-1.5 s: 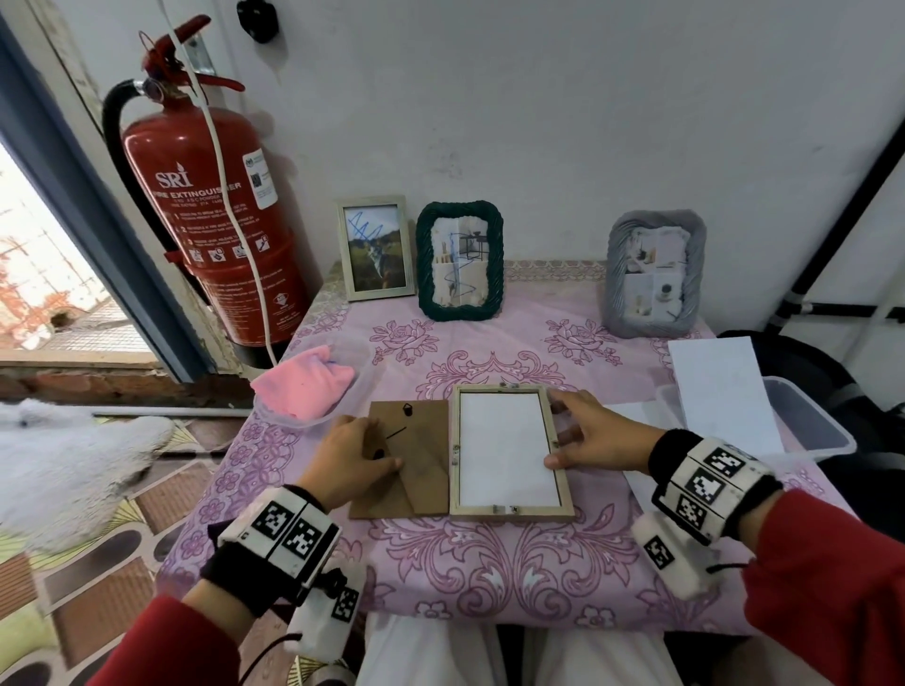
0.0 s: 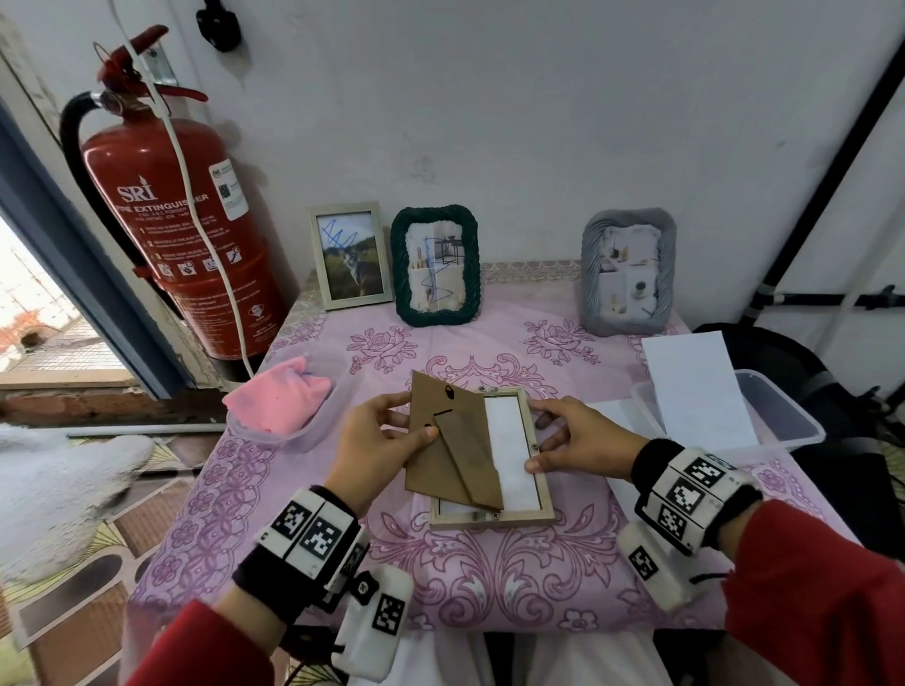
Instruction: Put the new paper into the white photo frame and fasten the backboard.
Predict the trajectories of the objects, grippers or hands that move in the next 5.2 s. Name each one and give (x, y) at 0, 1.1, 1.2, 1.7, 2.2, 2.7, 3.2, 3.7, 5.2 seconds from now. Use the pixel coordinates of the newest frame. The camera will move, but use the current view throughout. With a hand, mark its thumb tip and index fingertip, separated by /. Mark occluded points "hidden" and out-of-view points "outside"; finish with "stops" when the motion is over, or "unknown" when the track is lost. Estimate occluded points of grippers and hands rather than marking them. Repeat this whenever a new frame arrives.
brown backboard: (452, 441) (488, 454) stops
left hand: (433, 428)/(415, 389) (469, 460)/(447, 423) (468, 461)/(447, 423) (433, 470)/(441, 433) (449, 462)/(453, 436) (452, 463)/(451, 443) (448, 466)/(456, 439) (452, 458)/(453, 445) (487, 519)/(489, 505)
right hand: (524, 468)/(518, 404) (526, 465)/(522, 401) (526, 465)/(522, 401) (539, 463)/(517, 435) (536, 465)/(523, 444) (528, 458)/(528, 449) (529, 453)/(526, 446) (521, 447)/(528, 444) (507, 400)/(495, 395)

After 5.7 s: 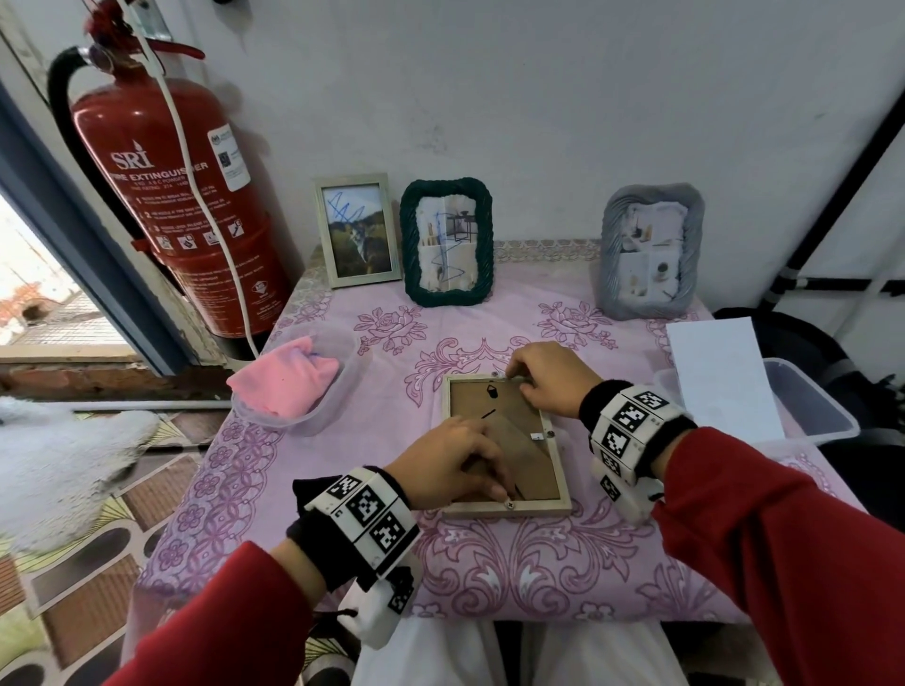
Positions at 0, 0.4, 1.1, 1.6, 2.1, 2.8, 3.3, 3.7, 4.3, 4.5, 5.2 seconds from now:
white wooden photo frame: (503, 444) (504, 443) (504, 443) (503, 445) (502, 444) (504, 437) (512, 381) (517, 343) (511, 363) (507, 379) (487, 423)
brown backboard: (503, 441) (504, 441) (504, 441) (503, 442) (502, 441) (506, 437) (524, 391) hidden hidden hidden hidden
left hand: (508, 498)/(511, 485) (509, 514)/(498, 484) (506, 518)/(511, 481) (502, 519)/(512, 475) (459, 442)/(439, 410) (463, 435)/(453, 400) (506, 404)/(490, 342) (529, 394)/(520, 329) (478, 360)/(426, 279) (478, 381)/(449, 309) (466, 421)/(436, 361)
right hand: (527, 379)/(510, 376) (530, 383)/(514, 381) (539, 383)/(505, 382) (539, 386)/(506, 383) (525, 414)/(512, 385) (500, 412)/(482, 387) (510, 321)/(510, 289) (532, 279)/(556, 269) (579, 295)/(579, 283) (569, 311)/(562, 302) (519, 414)/(522, 361)

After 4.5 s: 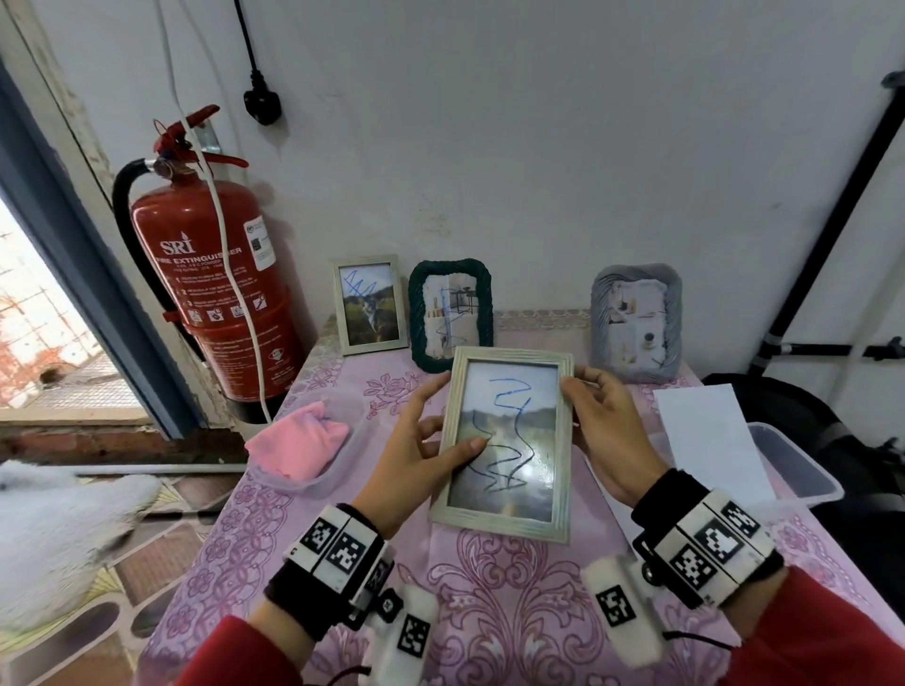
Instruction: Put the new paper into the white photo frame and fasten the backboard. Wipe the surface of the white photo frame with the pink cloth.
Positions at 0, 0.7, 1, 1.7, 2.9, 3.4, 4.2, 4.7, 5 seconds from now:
white wooden photo frame: (506, 443) (489, 486) (487, 492) stops
pink cloth: (297, 443) (297, 443) (297, 443) (297, 443) (322, 426) (446, 412) (490, 480) (478, 481) (468, 465)
left hand: (479, 444)/(453, 378) (468, 483)/(440, 425) (459, 497)/(436, 438) (439, 464)/(427, 437) (312, 439)/(322, 417) (445, 426)/(448, 395) (486, 494)/(481, 450) (457, 540)/(449, 434) (455, 547)/(451, 438)
right hand: (561, 379)/(554, 371) (519, 476)/(521, 425) (517, 481)/(516, 436) (518, 490)/(523, 431) (517, 488)/(522, 430) (517, 489)/(522, 431) (518, 487)/(522, 432) (476, 470)/(471, 440) (476, 483)/(466, 470)

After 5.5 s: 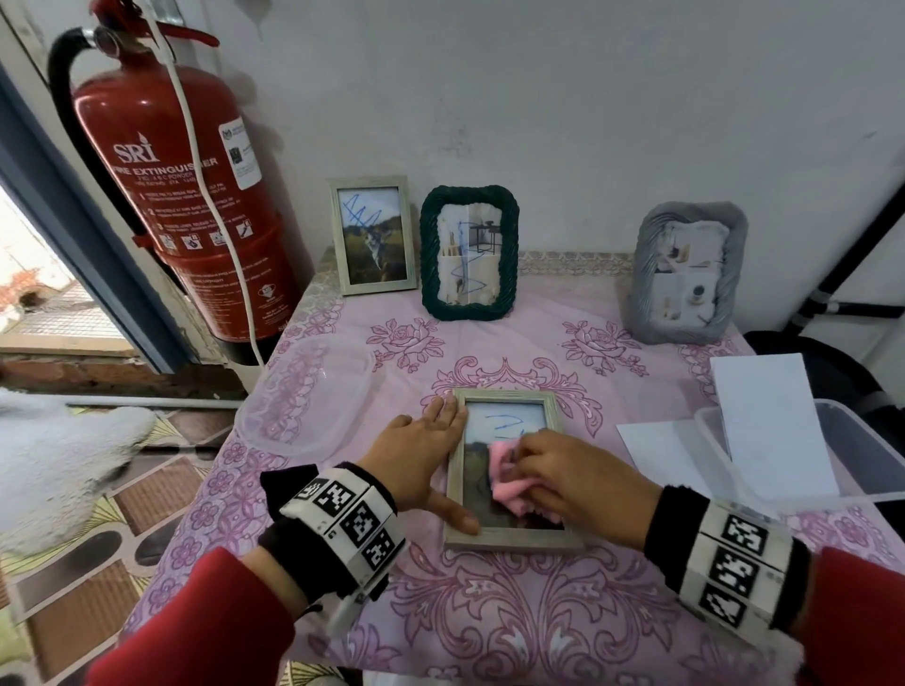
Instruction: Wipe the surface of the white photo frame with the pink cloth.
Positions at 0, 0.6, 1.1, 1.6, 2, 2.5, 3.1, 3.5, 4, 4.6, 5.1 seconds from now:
pink cloth: (509, 477) (493, 493) (483, 429) (513, 479) (506, 427) (519, 486) (487, 464) (532, 470) (500, 467) (505, 429) (522, 468)
right hand: (517, 485)/(503, 485) (493, 513)/(482, 508) (480, 442)/(475, 442) (524, 500)/(515, 514) (507, 437)/(501, 437) (523, 506)/(517, 505) (492, 479)/(493, 494) (534, 480)/(524, 488) (499, 472)/(489, 467) (500, 433)/(502, 430) (519, 492)/(496, 458)

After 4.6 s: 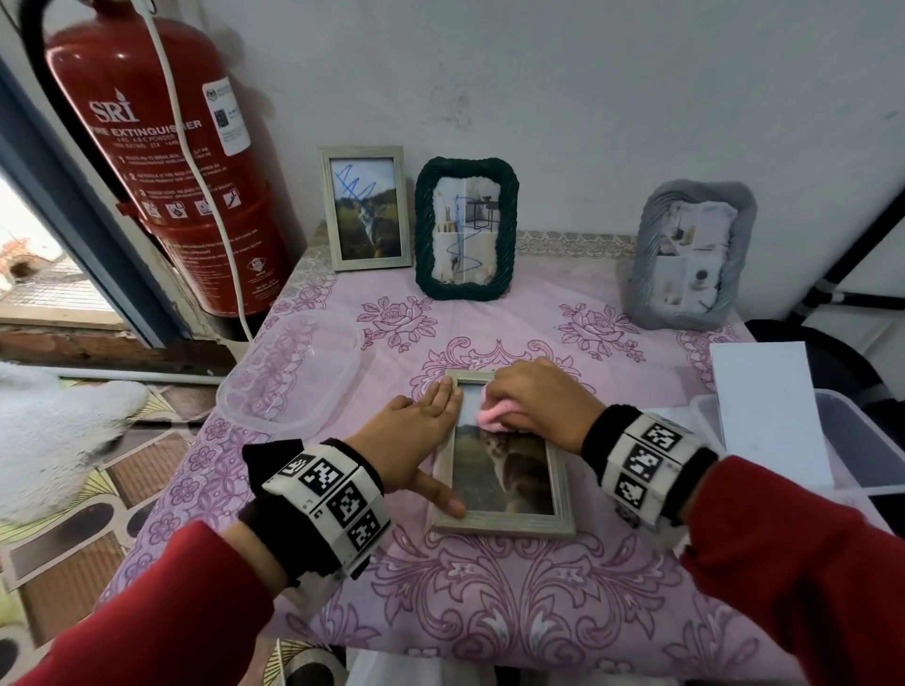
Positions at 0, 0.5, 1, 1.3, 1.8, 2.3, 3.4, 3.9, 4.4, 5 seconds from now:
white wooden photo frame: (502, 451) (502, 453) (505, 455) (504, 459) (504, 459) (504, 453) (502, 451) (502, 450) (502, 438) (542, 373)
pink cloth: (495, 412) (510, 451) (517, 450) (523, 449) (521, 417) (405, 360) (300, 397) (306, 408) (291, 398) (291, 398)
left hand: (465, 509)/(467, 378) (462, 507)/(463, 380) (472, 491)/(467, 396) (485, 426)/(487, 405) (504, 392)/(502, 361) (398, 347)/(402, 301) (325, 373)/(336, 348) (342, 387)/(333, 363) (425, 381)/(419, 350) (505, 349)/(483, 288)
right hand: (490, 416)/(492, 413) (506, 475)/(485, 441) (537, 424)/(516, 411) (539, 409)/(544, 406) (541, 411)/(546, 355) (558, 418)/(537, 392) (538, 441)/(532, 399) (534, 440)/(547, 401) (539, 425)/(546, 393) (581, 359)/(598, 316)

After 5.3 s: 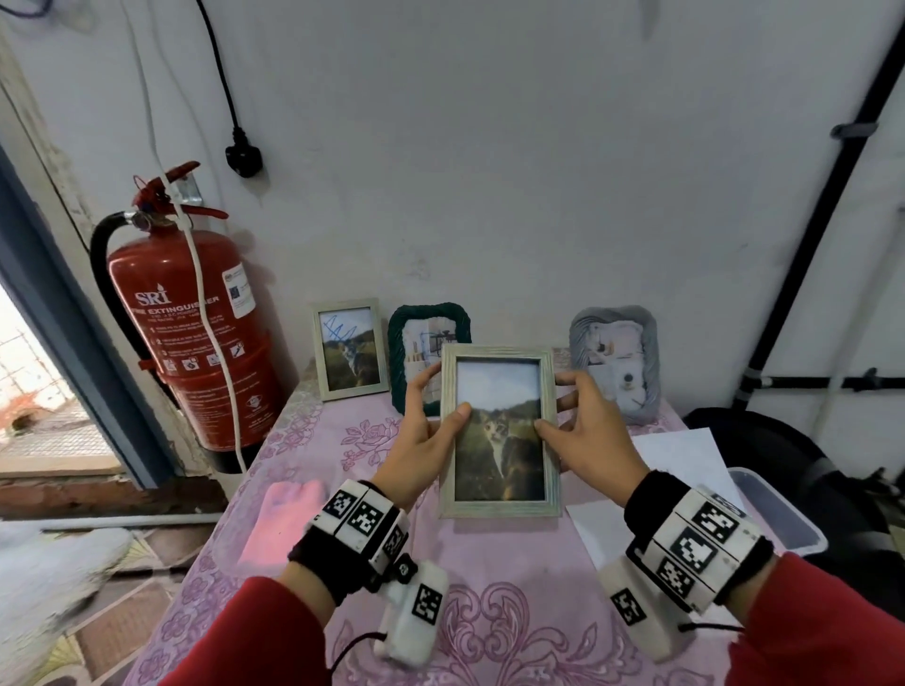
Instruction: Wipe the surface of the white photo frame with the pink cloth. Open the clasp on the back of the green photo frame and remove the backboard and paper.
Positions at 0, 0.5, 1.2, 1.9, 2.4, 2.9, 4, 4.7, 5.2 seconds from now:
white wooden photo frame: (499, 431) (519, 356) (532, 318) (538, 330) (531, 338) stops
green woven photo frame: (427, 354) (427, 354) (427, 354) (427, 354) (427, 354) (427, 354) (431, 358) (440, 360) (466, 417)
left hand: (465, 405)/(449, 365) (484, 338)/(473, 302) (510, 311)/(500, 283) (513, 324)/(505, 299) (504, 329)/(496, 308) (515, 339)/(489, 311) (399, 366)/(375, 341) (404, 369)/(393, 341) (425, 421)/(412, 389)
right hand: (535, 416)/(547, 381) (553, 299)/(544, 278) (558, 279)/(554, 273) (564, 292)/(560, 286) (561, 297)/(553, 294) (554, 296)/(548, 287) (464, 354)/(476, 333) (470, 353)/(483, 340) (507, 408)/(519, 389)

